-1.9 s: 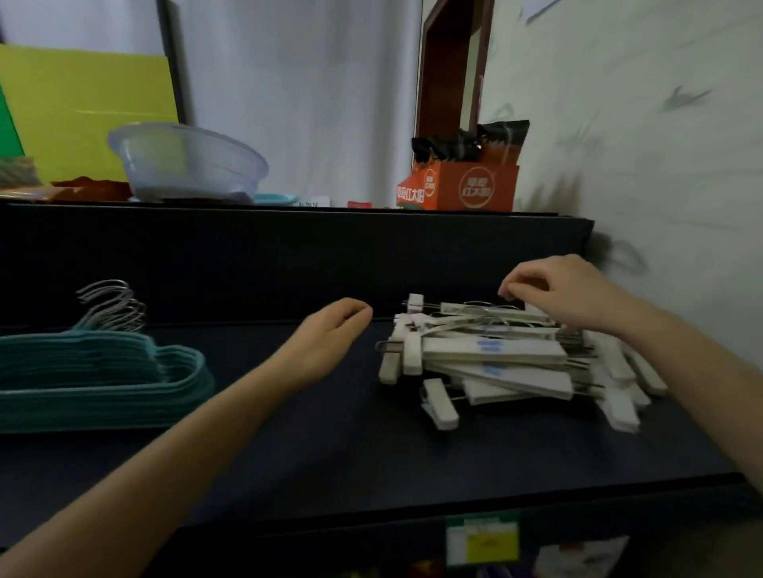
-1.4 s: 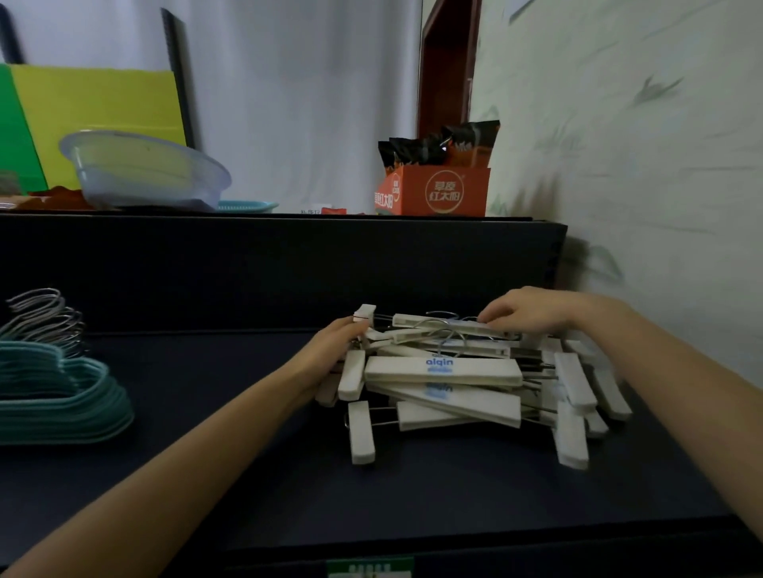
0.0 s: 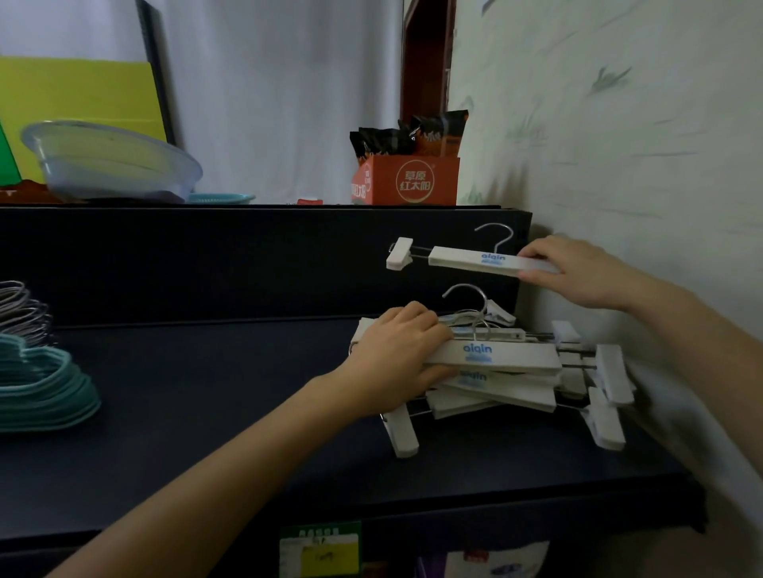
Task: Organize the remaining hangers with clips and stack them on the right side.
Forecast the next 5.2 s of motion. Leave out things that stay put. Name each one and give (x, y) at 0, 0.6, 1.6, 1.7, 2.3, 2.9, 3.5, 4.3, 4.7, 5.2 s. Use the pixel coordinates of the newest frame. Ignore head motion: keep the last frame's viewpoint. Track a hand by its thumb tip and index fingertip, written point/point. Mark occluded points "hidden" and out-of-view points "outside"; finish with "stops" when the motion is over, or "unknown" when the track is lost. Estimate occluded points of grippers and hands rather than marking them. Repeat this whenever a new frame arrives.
white clip hanger: (492, 261) (473, 238) (276, 319) (256, 341) (226, 357) (236, 353) (213, 352) stops
white clip hanger: (480, 354) (357, 307) (251, 330) (259, 331) (257, 336) (248, 336) (226, 332) stops
white clip hanger: hidden hidden hidden hidden (428, 321) (428, 321) (428, 321) (444, 318) (448, 319) (444, 270)
left hand: (464, 360)/(460, 328) (335, 325)/(336, 293) (225, 338)/(233, 334) (235, 338)/(241, 331) (231, 339)/(238, 337) (219, 340)/(232, 334) (377, 321)/(377, 313) (444, 324)/(417, 331) (443, 322)/(417, 318) (434, 272)/(429, 277)
right hand: (515, 268)/(512, 255) (498, 251)/(495, 238) (315, 326)/(308, 308) (293, 343)/(291, 327) (257, 361)/(264, 340) (268, 358)/(270, 335) (477, 328)/(474, 331) (485, 399)/(485, 376) (488, 398)/(485, 375) (493, 388)/(488, 368)

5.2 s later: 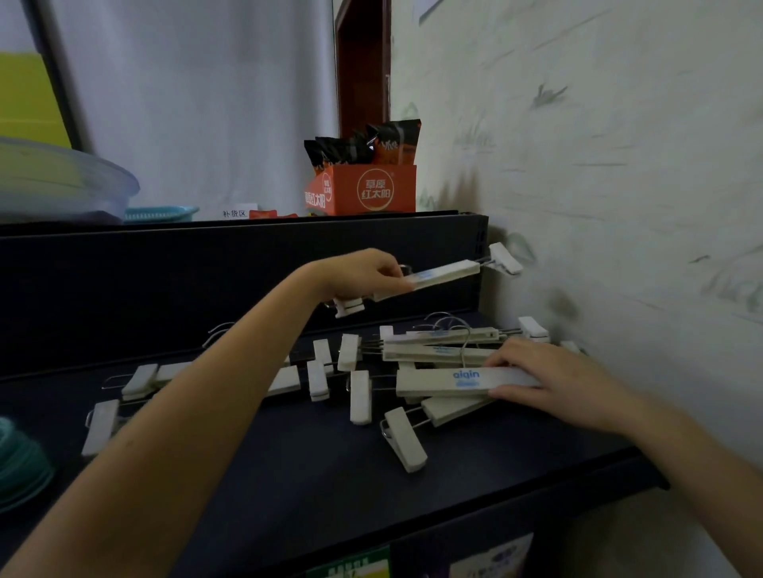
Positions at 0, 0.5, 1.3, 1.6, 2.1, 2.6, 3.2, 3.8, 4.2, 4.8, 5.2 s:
white clip hanger: (422, 279) (301, 299) (215, 439) (217, 428) (197, 426) stops
white clip hanger: (466, 380) (488, 318) (352, 300) (325, 318) (242, 449) (204, 467) (202, 460) stops
white clip hanger: (447, 336) (447, 336) (447, 336) (447, 336) (447, 336) (447, 336) (447, 336) (447, 336) (439, 335) (428, 281) (362, 249)
white clip hanger: (444, 354) (444, 354) (444, 354) (444, 354) (444, 354) (444, 354) (444, 354) (445, 354) (445, 353) (446, 354) (447, 316)
left hand: (416, 283)/(408, 287) (281, 315)/(290, 296) (189, 454)/(213, 420) (191, 441)/(211, 405) (133, 377)/(161, 379) (125, 381)/(149, 375) (217, 360)/(234, 359) (358, 315)/(362, 317) (415, 338)/(406, 343) (403, 292)/(399, 283) (332, 266)/(331, 250)
right hand: (486, 389)/(477, 371) (508, 329)/(505, 319) (371, 315)/(367, 297) (350, 336)/(346, 312) (266, 468)/(276, 430) (219, 469)/(216, 429) (283, 403)/(281, 389) (460, 364)/(456, 355) (459, 362)/(452, 353) (460, 361)/(451, 349) (465, 325)/(465, 307)

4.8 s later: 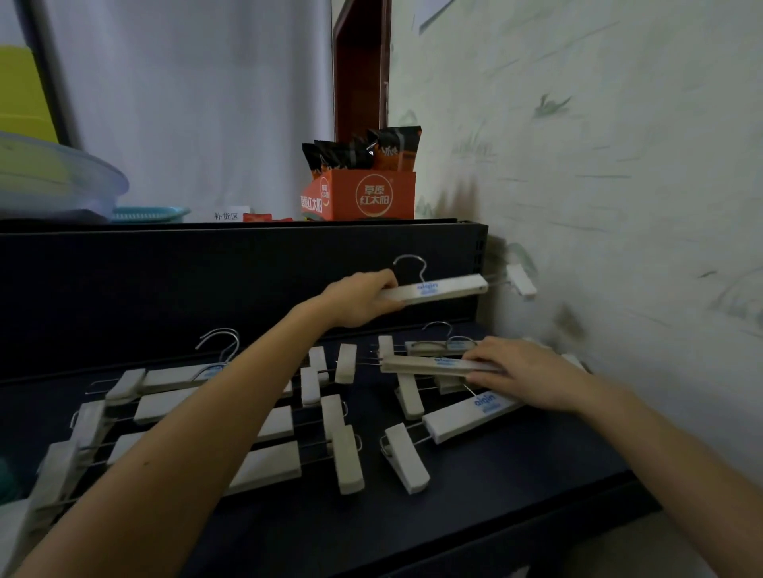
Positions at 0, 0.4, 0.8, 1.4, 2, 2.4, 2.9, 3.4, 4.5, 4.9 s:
white clip hanger: (428, 290) (361, 256) (178, 425) (160, 560) (155, 549) stops
white clip hanger: (447, 366) (447, 328) (416, 311) (364, 310) (364, 306) (413, 301) (487, 292) (454, 314) (476, 347) (476, 347)
white clip hanger: (451, 347) (451, 347) (451, 347) (451, 347) (451, 347) (451, 347) (451, 347) (464, 367) (474, 384) (474, 384)
white clip hanger: hidden (490, 374) (490, 374) (490, 374) (490, 374) (490, 374) (495, 374) (513, 384) (593, 419) (593, 419)
white clip hanger: (484, 408) (484, 408) (484, 408) (484, 408) (484, 408) (484, 408) (482, 407) (492, 417) (526, 450) (527, 455)
left hand: (403, 301)/(398, 291) (332, 273)/(331, 256) (129, 461)/(170, 416) outside/(163, 481) outside/(164, 467) (268, 432)/(290, 391) (487, 397)/(454, 338) (497, 417)/(476, 360) (467, 371)/(444, 395) (468, 382)/(447, 390)
right hand: (462, 374)/(452, 361) (468, 337)/(466, 317) (436, 318)/(439, 307) (389, 316)/(396, 302) (392, 315)/(400, 299) (438, 310)/(445, 295) (499, 299)/(498, 292) (462, 318)/(458, 307) (589, 474)/(510, 391) (538, 476)/(507, 408)

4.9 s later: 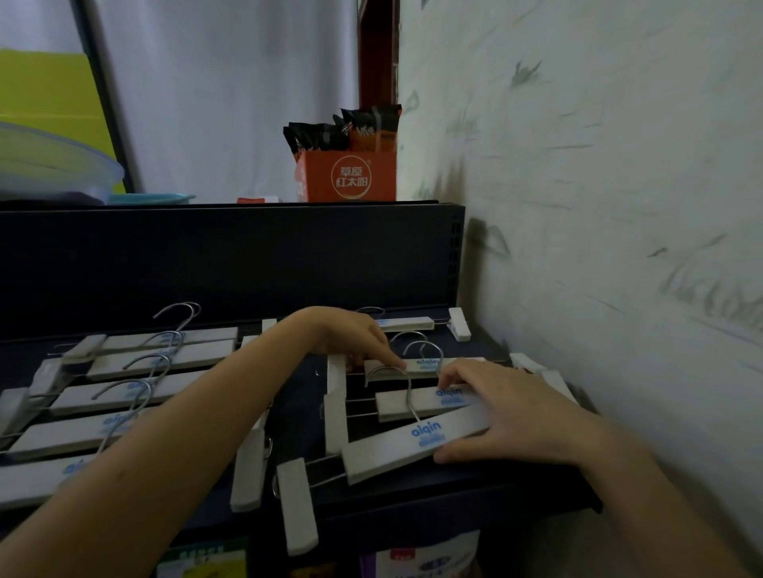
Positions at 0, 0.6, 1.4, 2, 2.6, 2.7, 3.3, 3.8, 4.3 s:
white clip hanger: (427, 368) (426, 353) (386, 329) (387, 330) (383, 337) stops
white clip hanger: (444, 400) (444, 400) (444, 400) (426, 379) (401, 358) (402, 357) (426, 363) (409, 357) (392, 366)
white clip hanger: (428, 437) (426, 436) (417, 413) (414, 405) (402, 374) (403, 374) (456, 381) (457, 378) (419, 399)
left hand: (405, 364)/(390, 372) (403, 354)/(404, 356) (368, 337)/(363, 336) (366, 343)/(374, 329) (356, 335)/(360, 339) (360, 345)/(365, 350) (380, 383)/(386, 349) (368, 371)/(372, 357) (352, 382)/(351, 364)
right hand: (430, 458)/(426, 390) (430, 462)/(431, 407) (422, 435)/(428, 392) (418, 427)/(426, 387) (407, 389)/(417, 364) (410, 390)/(421, 364) (464, 400)/(473, 365) (471, 397)/(473, 361) (426, 413)/(427, 386)

